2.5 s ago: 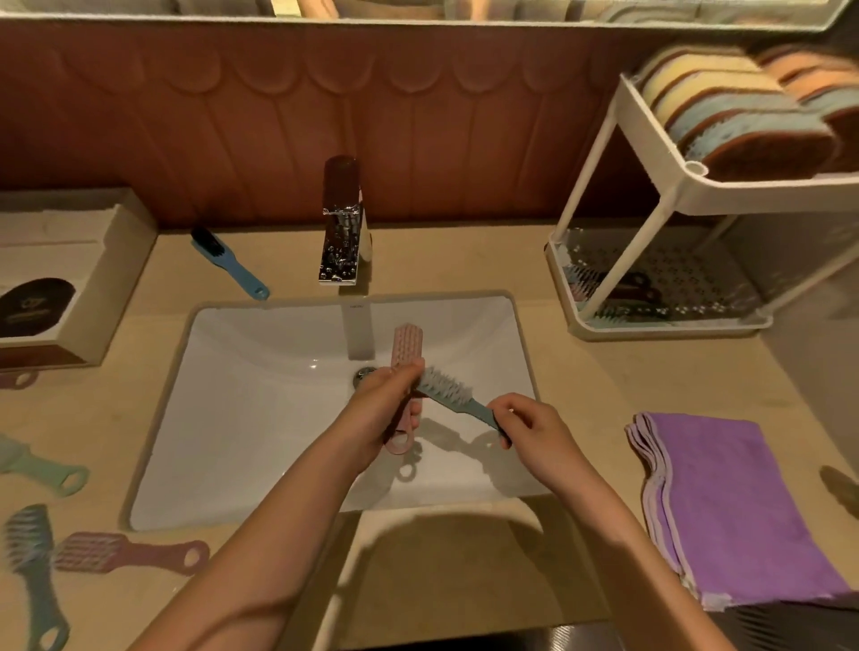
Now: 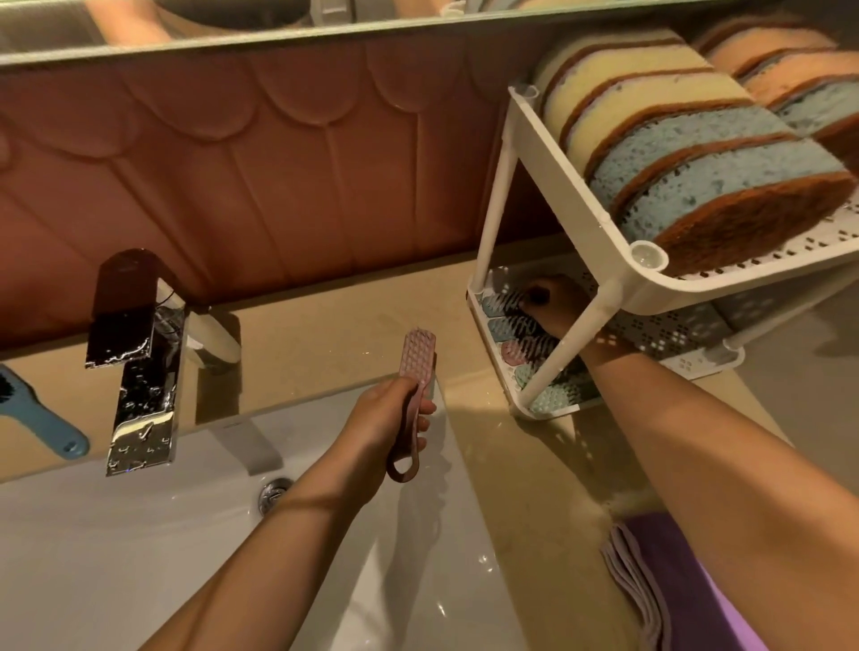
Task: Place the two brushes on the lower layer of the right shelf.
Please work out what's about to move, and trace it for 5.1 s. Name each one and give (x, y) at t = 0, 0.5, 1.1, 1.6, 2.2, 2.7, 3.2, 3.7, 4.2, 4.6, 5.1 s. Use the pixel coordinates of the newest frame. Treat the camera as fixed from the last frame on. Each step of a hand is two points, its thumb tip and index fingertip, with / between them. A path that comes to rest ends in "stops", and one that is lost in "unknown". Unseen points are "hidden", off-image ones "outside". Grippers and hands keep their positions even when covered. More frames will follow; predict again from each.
pink brush: (411, 400) (435, 427) (550, 498) (659, 438) (601, 349) (630, 384) (669, 395) hidden hidden hidden hidden
left hand: (415, 376)/(434, 387) (426, 389)/(457, 413) (547, 474)/(556, 494) (586, 437)/(570, 421) (574, 355)/(570, 349) (567, 360)/(563, 349) (512, 488)/(518, 485) outside outside outside outside

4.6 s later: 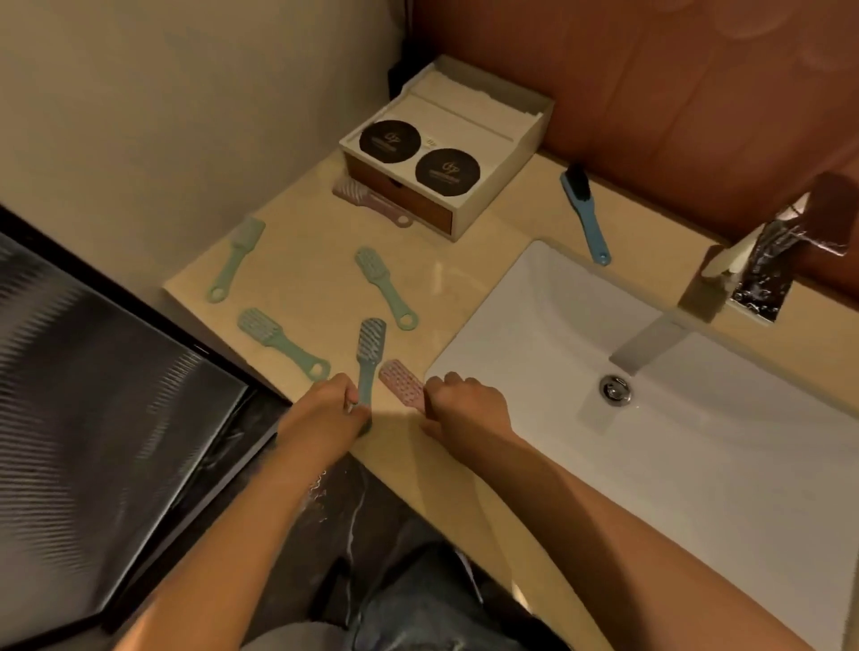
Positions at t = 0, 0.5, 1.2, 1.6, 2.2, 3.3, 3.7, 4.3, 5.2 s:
gray-blue brush: (368, 369) (367, 366) (411, 353) (493, 339) (627, 350) outside outside outside outside
pink brush: (416, 397) (451, 385) (548, 403) (609, 419) (768, 458) outside outside outside outside
left hand: (365, 409)/(353, 405) (365, 381)/(340, 380) (392, 371)/(383, 379) (472, 366)/(488, 362) (639, 349)/(664, 358) outside outside outside outside
right hand: (423, 402)/(428, 381) (461, 389)/(462, 391) (551, 405)/(548, 412) (612, 396)/(594, 404) (784, 438)/(759, 428) outside outside outside outside

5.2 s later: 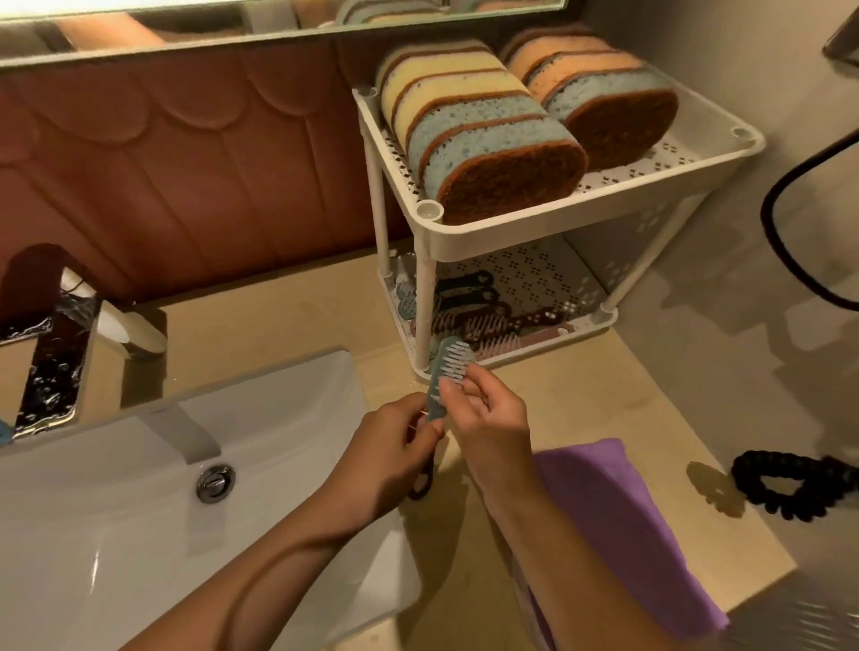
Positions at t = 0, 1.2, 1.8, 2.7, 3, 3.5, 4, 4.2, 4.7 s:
gray-blue brush: (438, 407) (476, 303) (508, 308) stops
left hand: (443, 412)/(449, 426) (437, 320)/(437, 317) (422, 369)/(413, 352) outside outside outside outside outside outside
right hand: (436, 380)/(450, 356) (486, 306)/(477, 300) (493, 326)/(485, 317) outside outside outside outside outside outside

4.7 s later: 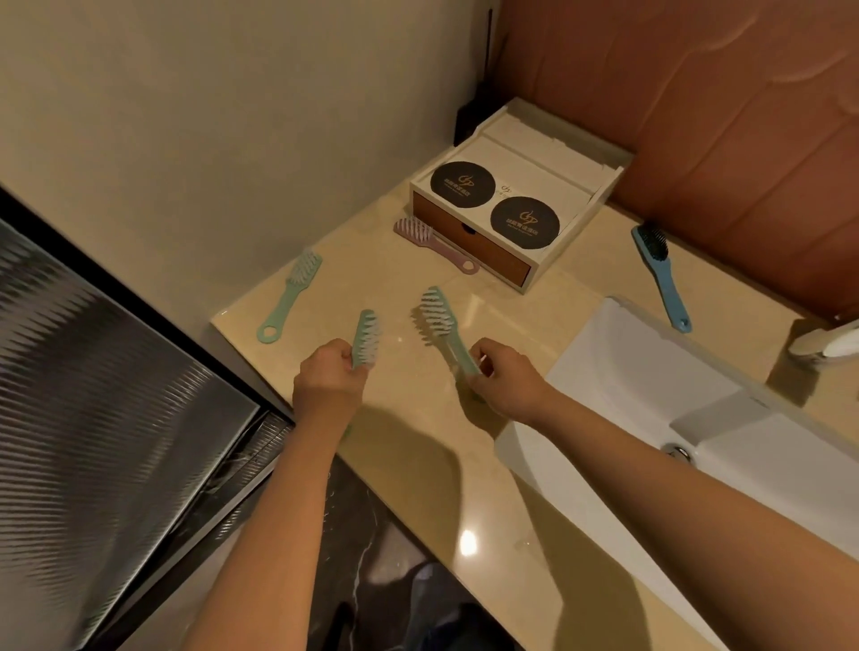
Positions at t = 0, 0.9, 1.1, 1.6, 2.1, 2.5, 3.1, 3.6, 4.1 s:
mint green brush: (454, 338) (797, 478) outside outside outside outside outside outside outside
mint green brush: (362, 356) (688, 421) (810, 471) outside outside outside outside outside outside
left hand: (365, 359)/(354, 367) (699, 377)/(710, 393) outside/(837, 438) outside outside outside outside outside outside
right hand: (467, 372)/(467, 367) (812, 515)/(780, 480) outside outside outside outside outside outside outside

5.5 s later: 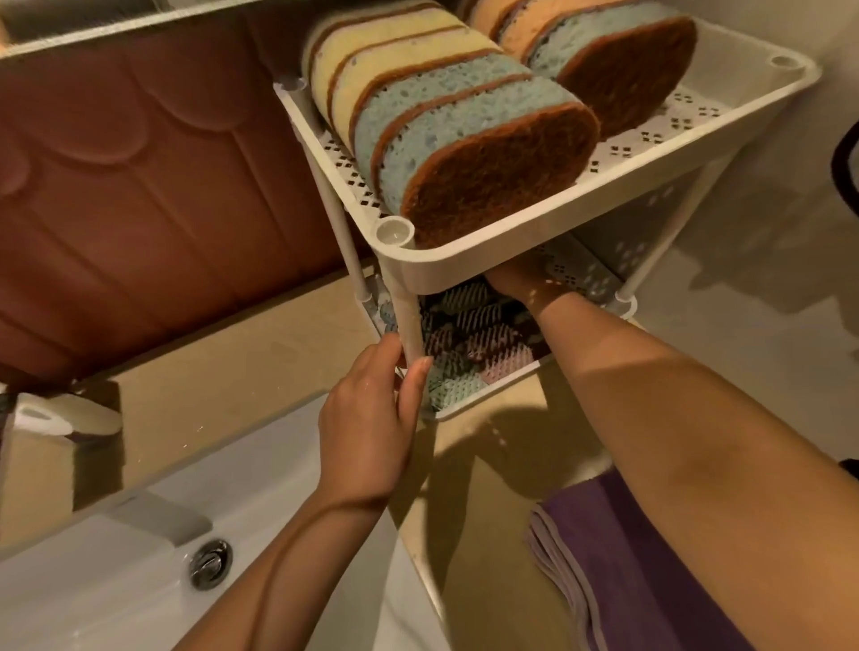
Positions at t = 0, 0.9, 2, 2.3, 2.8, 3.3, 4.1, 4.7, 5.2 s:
left hand: (430, 353)/(419, 356) (412, 419)/(398, 392) outside outside outside outside unknown
right hand: (479, 248)/(482, 235) (492, 362)/(489, 364) outside outside outside outside outside outside outside

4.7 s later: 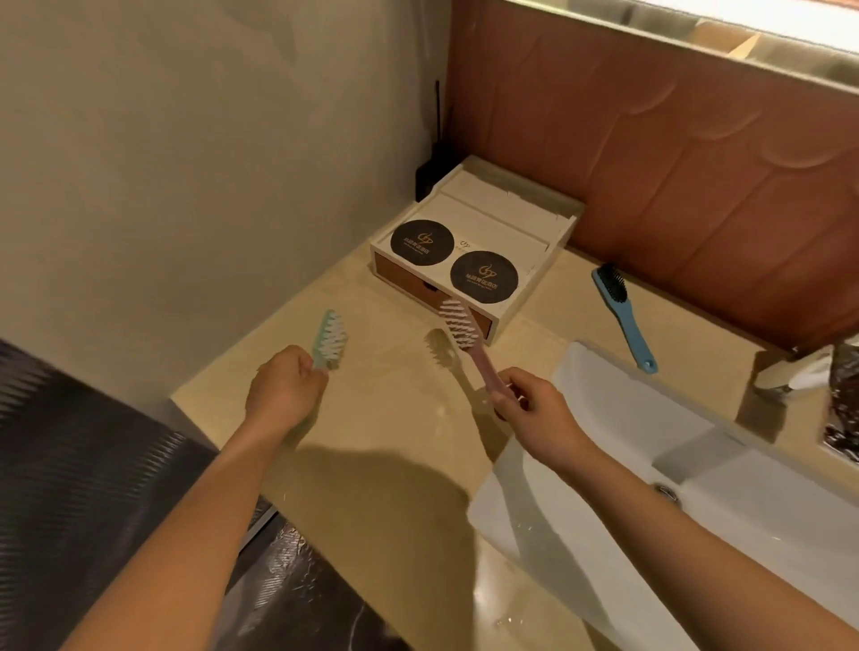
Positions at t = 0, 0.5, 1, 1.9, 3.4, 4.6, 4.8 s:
pink brush: (479, 354) (739, 529) outside outside outside hidden hidden
mint green brush: (321, 360) (573, 470) (854, 589) outside outside outside outside
left hand: (318, 366)/(312, 375) (565, 478)/(567, 483) outside outside outside outside outside
right hand: (491, 389)/(478, 393) (744, 576)/(720, 593) outside outside outside outside outside

